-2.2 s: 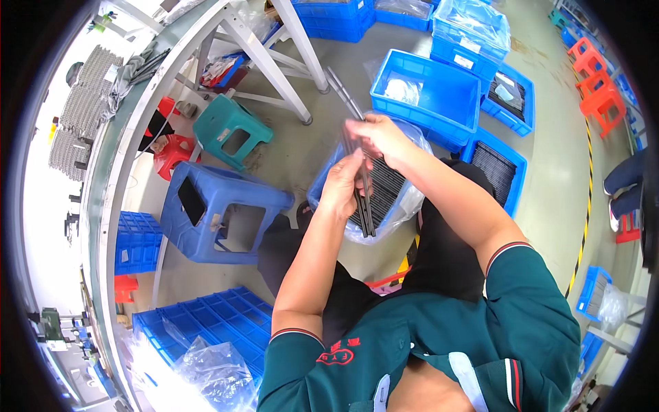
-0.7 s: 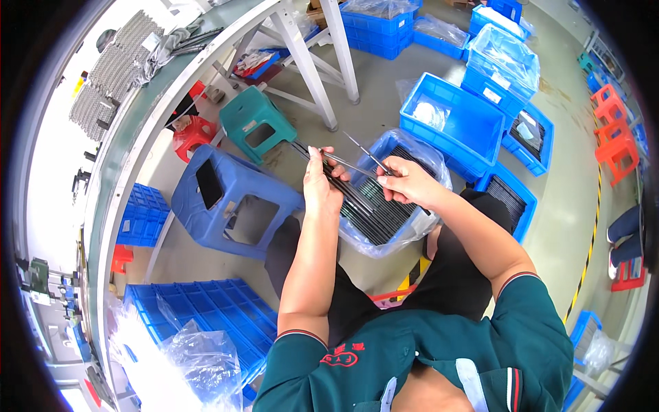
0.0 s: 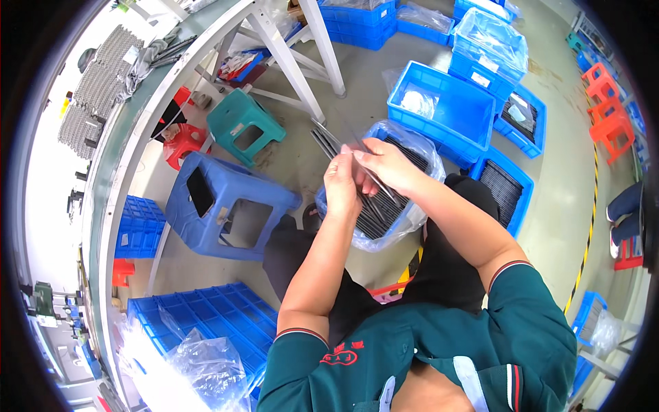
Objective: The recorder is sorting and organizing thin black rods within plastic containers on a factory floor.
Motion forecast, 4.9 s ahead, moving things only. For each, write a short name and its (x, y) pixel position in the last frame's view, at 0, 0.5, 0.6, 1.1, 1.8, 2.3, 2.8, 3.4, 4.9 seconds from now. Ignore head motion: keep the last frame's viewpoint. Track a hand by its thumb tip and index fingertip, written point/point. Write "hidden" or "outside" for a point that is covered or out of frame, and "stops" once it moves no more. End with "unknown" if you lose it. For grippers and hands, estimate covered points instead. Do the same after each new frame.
bundle of thin black rods: (352, 173) (377, 190) (382, 197) (368, 192) (327, 182) (329, 179) (355, 180) (367, 194) (376, 199)
small metal ring gauge: hidden hidden hidden hidden (302, 151) hidden hidden hidden (270, 195)
left hand: (344, 147)/(357, 162) (380, 164)/(386, 182) (385, 170)/(389, 190) (353, 154)/(367, 172) (292, 148)/(312, 151) (303, 147)/(321, 152) (342, 148)/(357, 160) (362, 162)/(372, 178) (254, 187)/(280, 203)
right hand: (361, 153)/(355, 152) (386, 107)/(390, 120) (422, 81)/(423, 94) (360, 147)/(372, 158) (371, 177)/(356, 167) (366, 181)/(352, 163) (358, 138)/(358, 149) (389, 103)/(394, 116) (363, 191)/(373, 186)

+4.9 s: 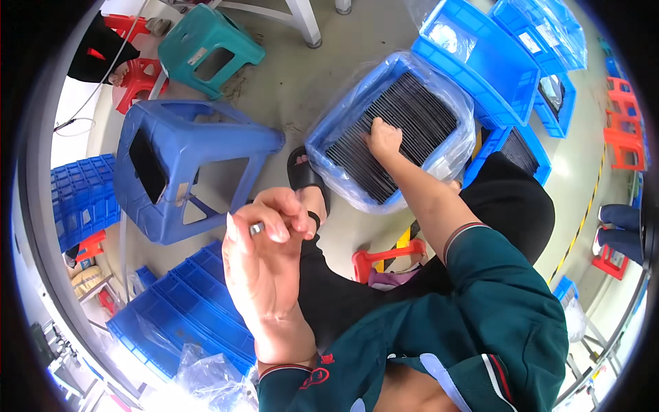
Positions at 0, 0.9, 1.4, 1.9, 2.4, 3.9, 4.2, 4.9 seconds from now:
bundle of thin black rods: hidden hidden hidden hidden (497, 183) (494, 189) (513, 203) (502, 207)
small metal ring gauge: (255, 229) (258, 236) (262, 227) (329, 160) (368, 126) (349, 125) (352, 127) (352, 132)
left hand: (223, 218)/(276, 241) (227, 220)/(280, 252) (230, 212)/(283, 243) (304, 146)/(337, 174) (364, 111)/(370, 134) (344, 112)/(351, 133) (342, 114)/(352, 136) (341, 117)/(355, 140)
right hand: (364, 135)/(377, 130) (380, 150)/(390, 137) (385, 157)/(387, 141) (454, 87)/(456, 78) (519, 203)/(519, 199) (498, 199)/(496, 192) (506, 203)/(506, 202) (498, 214)/(501, 215)

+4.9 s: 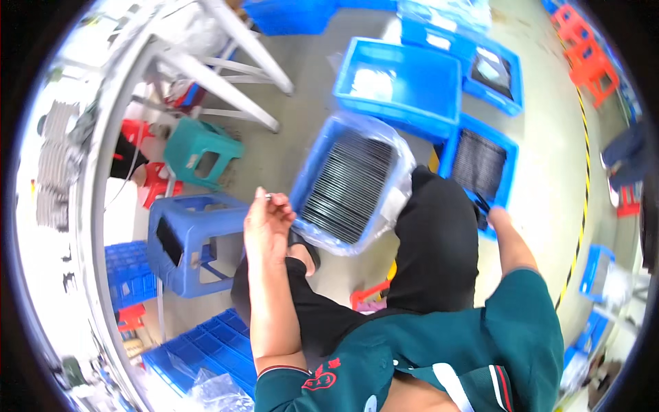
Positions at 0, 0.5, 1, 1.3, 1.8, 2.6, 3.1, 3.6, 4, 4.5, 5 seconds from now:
bundle of thin black rods: (486, 208) (441, 110) (292, 192) (294, 186) (300, 183) (308, 128) (355, 101) (294, 164) (298, 179) (308, 189) (301, 155)
small metal ring gauge: (268, 197) (261, 186) (224, 198) (238, 192) hidden hidden (303, 203) (261, 198) (233, 195) hidden hidden
left hand: (258, 191)/(272, 201) (251, 182)/(268, 190) (215, 200)/(233, 194) (227, 192)/(247, 190) (262, 186)/(280, 188) (304, 187)/(322, 200) (296, 197)/(315, 208) (284, 198)/(297, 210) (222, 195)/(240, 190) (234, 189)/(253, 189) (263, 182)/(282, 185)
right hand: (486, 216)/(490, 216) (444, 133)/(453, 137) (310, 212)/(322, 209) (307, 209)/(318, 208) (300, 202)/(306, 203) (299, 151)/(304, 159) (331, 104)/(338, 120) (299, 184)/(313, 181) (309, 201)/(321, 195) (304, 203)/(319, 202) (299, 172)/(307, 173)

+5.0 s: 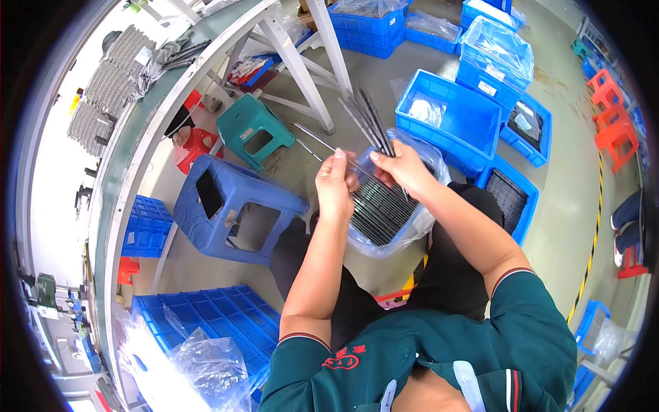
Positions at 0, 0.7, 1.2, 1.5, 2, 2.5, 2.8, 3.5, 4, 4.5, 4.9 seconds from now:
bundle of thin black rods: (379, 139) (436, 106) (371, 140) (369, 162) (374, 161) (376, 173) (377, 156) (382, 126) (412, 116) (361, 142) (382, 165)
small metal ring gauge: hidden (379, 186) (335, 165) (311, 155) hidden hidden hidden hidden hidden hidden (312, 155)
left hand: (339, 152)/(354, 160) (376, 176)/(388, 191) (364, 169)/(374, 184) (304, 152)/(318, 159) (317, 150)/(333, 157) (317, 147)/(332, 156) (355, 156)/(366, 167) (376, 164)/(384, 182) (363, 169)/(372, 187) (357, 167)/(365, 182) (305, 152)/(322, 155)
right hand: (372, 153)/(377, 157) (420, 100)/(421, 114) (369, 156)/(379, 164) (370, 175)/(374, 178) (370, 176)/(381, 182) (366, 180)/(377, 190) (366, 161)/(370, 174) (369, 139)/(378, 148) (398, 109)/(402, 127) (365, 157)/(374, 162) (376, 179)/(385, 180)

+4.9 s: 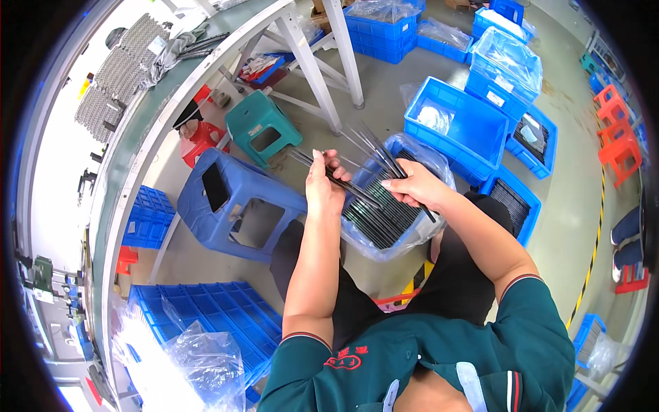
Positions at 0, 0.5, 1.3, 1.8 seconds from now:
bundle of thin black rods: (391, 168) (394, 173) (394, 128) (401, 134)
left hand: (316, 151)/(332, 156) (354, 154)/(366, 164) (395, 174)/(398, 191) (379, 166)/(391, 182)
right hand: (385, 182)/(393, 183) (380, 176)/(388, 180) (391, 136)/(398, 145) (390, 139)/(396, 146)

